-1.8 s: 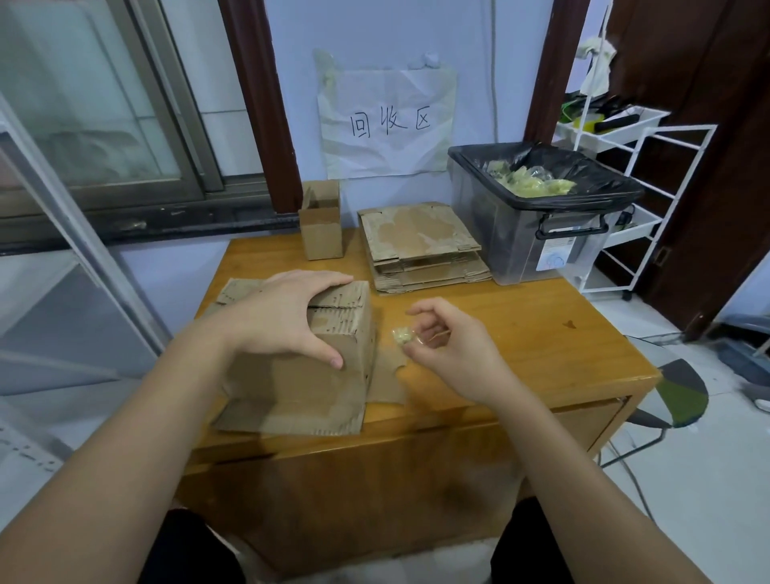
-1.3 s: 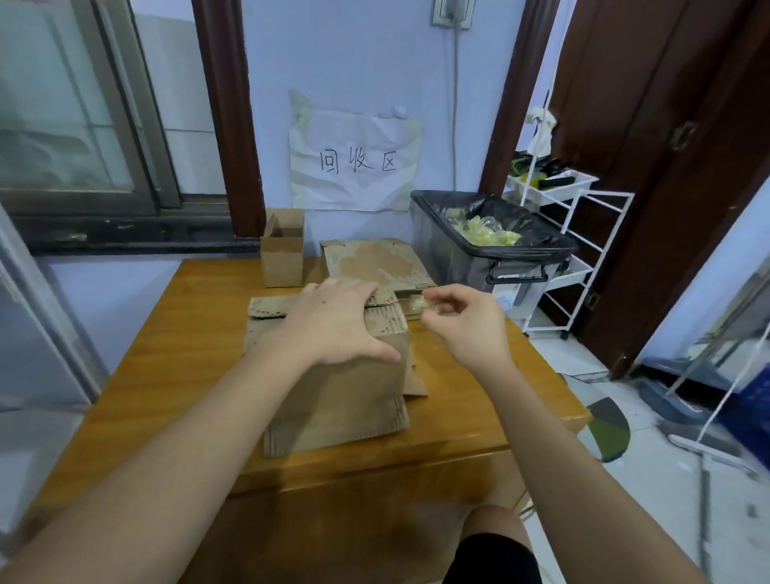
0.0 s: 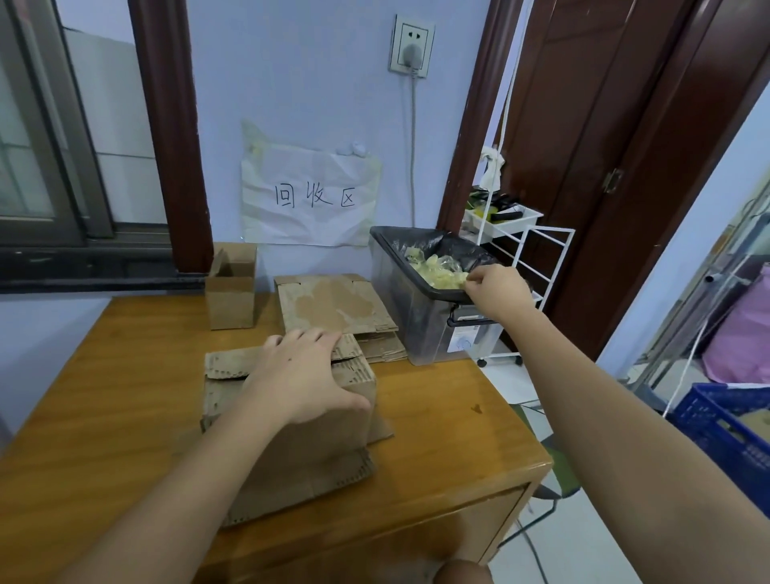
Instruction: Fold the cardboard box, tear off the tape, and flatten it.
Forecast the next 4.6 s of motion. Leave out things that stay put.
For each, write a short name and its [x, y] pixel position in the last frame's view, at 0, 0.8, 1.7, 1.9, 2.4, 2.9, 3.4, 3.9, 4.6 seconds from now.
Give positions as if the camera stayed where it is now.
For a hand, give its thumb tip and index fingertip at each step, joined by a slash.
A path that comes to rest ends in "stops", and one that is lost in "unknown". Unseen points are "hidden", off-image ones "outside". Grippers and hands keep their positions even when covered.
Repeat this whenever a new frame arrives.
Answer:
larger brown cardboard box: [292, 415] [293, 420] [287, 428] [285, 426] [282, 416] [275, 433] [277, 423] [270, 425] [271, 419]
left hand: [377, 398]/[345, 322] [256, 354]/[260, 354] [259, 451]/[255, 358] [254, 437]/[250, 373] [266, 399]/[233, 314] [261, 448]/[241, 345] [267, 463]/[272, 392] [209, 415]/[217, 350] [247, 391]/[204, 323]
right hand: [473, 283]/[466, 284] [301, 343]/[317, 342] [309, 432]/[354, 333] [308, 424]/[368, 340] [312, 436]/[360, 345] [281, 447]/[294, 327] [283, 445]/[302, 336] [286, 443]/[303, 338] [289, 443]/[298, 340]

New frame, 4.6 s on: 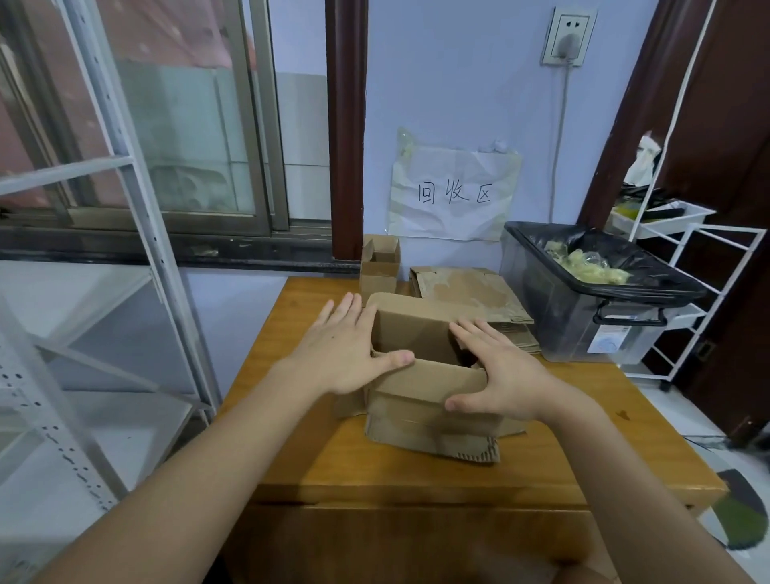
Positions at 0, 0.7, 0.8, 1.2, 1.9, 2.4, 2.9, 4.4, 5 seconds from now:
larger brown cardboard box: [427, 379] [433, 389] [436, 388] [444, 389] [443, 386] [442, 368] [413, 358] [394, 415] [380, 417]
left hand: [414, 350]/[374, 295] [433, 389]/[406, 313] [432, 388]/[406, 313] [434, 384]/[405, 312] [388, 419]/[362, 362] [387, 364]/[367, 314] [342, 331]/[353, 313] [405, 411]/[371, 361] [406, 439]/[358, 384]
right hand: [443, 402]/[449, 317] [450, 398]/[444, 366] [458, 387]/[453, 357] [493, 443]/[511, 349] [483, 441]/[522, 379] [483, 389]/[516, 323] [457, 346]/[472, 298] [403, 418]/[424, 369] [400, 415]/[427, 379]

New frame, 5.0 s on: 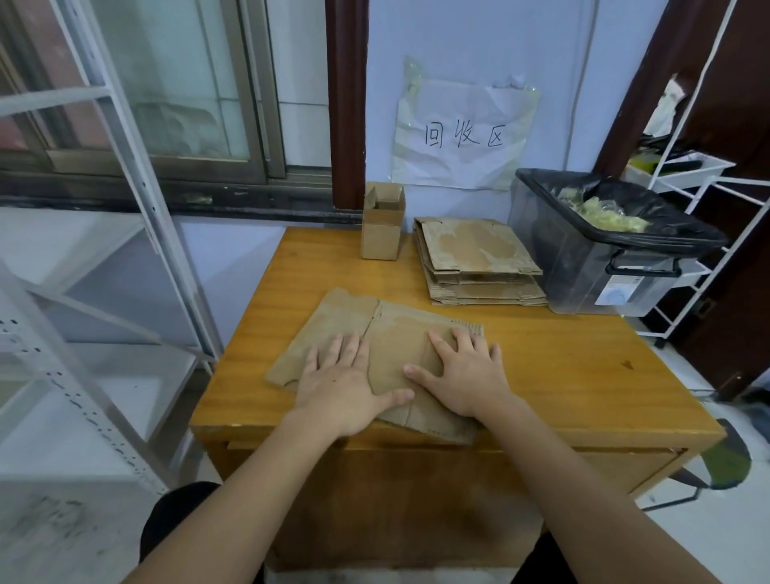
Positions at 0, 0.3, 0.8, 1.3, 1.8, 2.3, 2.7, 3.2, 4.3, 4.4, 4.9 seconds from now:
larger brown cardboard box: [385, 365] [365, 359] [366, 355] [368, 354] [364, 354] [356, 337] [424, 263] [473, 233] [467, 251] [466, 251] [475, 252]
left hand: [412, 385]/[363, 333] [334, 347]/[317, 320] [343, 336]/[320, 308] [362, 326]/[322, 298] [333, 313]/[300, 300] [332, 312]/[288, 273] [386, 263]/[367, 214] [460, 229]/[435, 194] [431, 259]/[422, 242] [404, 253]/[400, 238] [381, 222]/[352, 197]
right hand: [405, 362]/[433, 329] [399, 383]/[414, 368] [381, 337]/[408, 310] [380, 335]/[405, 306] [381, 338]/[417, 295] [379, 332]/[411, 281] [442, 257]/[484, 209] [483, 221]/[501, 204] [464, 255]/[488, 249] [461, 257]/[484, 248] [384, 230]/[406, 191]

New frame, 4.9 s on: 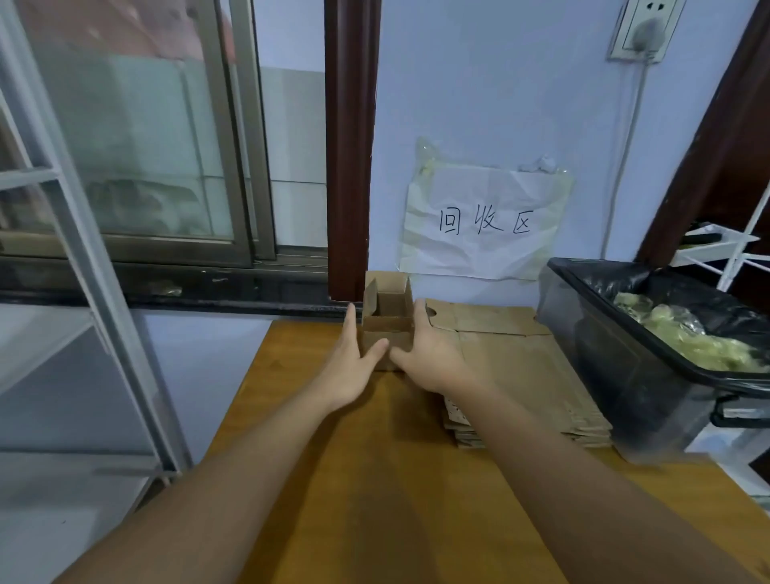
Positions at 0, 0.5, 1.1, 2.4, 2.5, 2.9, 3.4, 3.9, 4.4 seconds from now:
small brown cardboard box: [387, 323] [372, 382] [425, 533] [402, 491] [402, 490] [410, 510] [420, 522] [412, 509] [412, 535]
left hand: [389, 335]/[352, 299] [381, 420]/[343, 363] outside/[388, 504] outside/[356, 479] outside/[354, 482] outside/[417, 538] outside/[396, 431] [430, 576]/[358, 447] outside/[331, 538]
right hand: [393, 346]/[421, 293] [361, 441]/[393, 357] outside/[508, 510] [426, 568]/[447, 481] [434, 569]/[453, 494] [489, 535]/[481, 470] outside/[467, 463] [452, 568]/[503, 465] outside/[506, 535]

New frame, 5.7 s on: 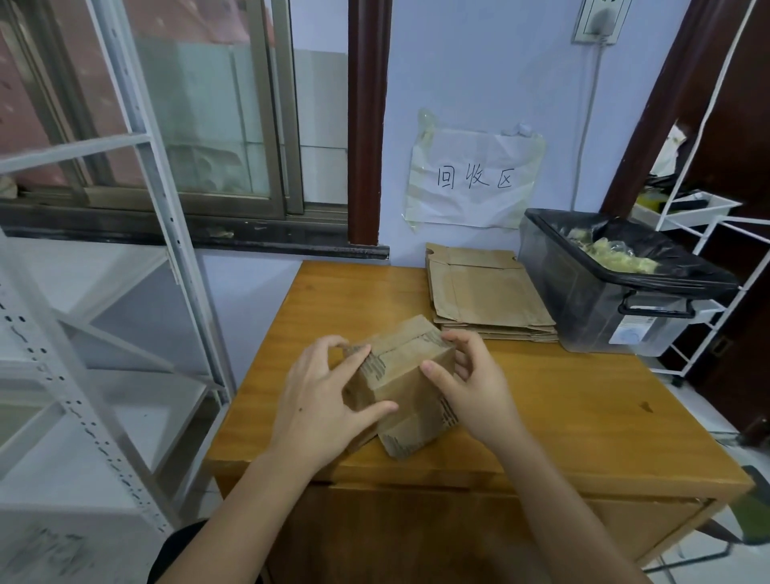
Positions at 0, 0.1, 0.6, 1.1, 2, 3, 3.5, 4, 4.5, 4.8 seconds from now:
left hand: [398, 400]/[365, 340] [402, 415]/[371, 343] [402, 405]/[386, 364] [405, 396]/[394, 352] [407, 396]/[396, 352] [408, 381]/[394, 360] [416, 424]/[394, 358] [396, 408]/[398, 359] [401, 417]/[400, 360] [400, 419]/[403, 358]
right hand: [423, 363]/[436, 336] [423, 370]/[428, 345] [410, 379]/[410, 352] [409, 403]/[417, 359] [410, 384]/[417, 355] [430, 389]/[417, 359] [425, 396]/[415, 360] [436, 387]/[417, 352] [445, 385]/[420, 351] [443, 382]/[426, 333]

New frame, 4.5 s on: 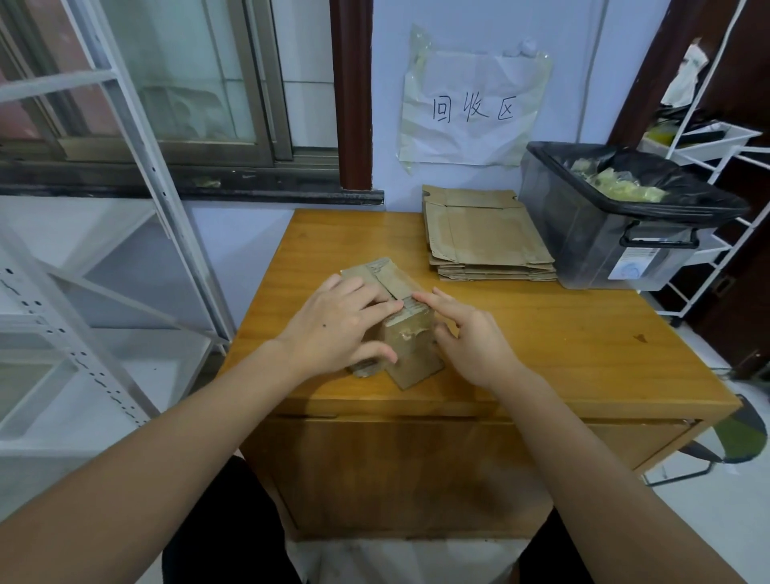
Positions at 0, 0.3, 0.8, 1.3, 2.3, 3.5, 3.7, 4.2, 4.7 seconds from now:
right hand: [440, 321]/[414, 288] [438, 318]/[420, 270] [398, 341]/[413, 302] [392, 344]/[411, 300] [394, 334]/[414, 303] [411, 325]/[414, 302] [397, 344]/[416, 306] [403, 314]/[414, 304] [398, 331]/[414, 305]

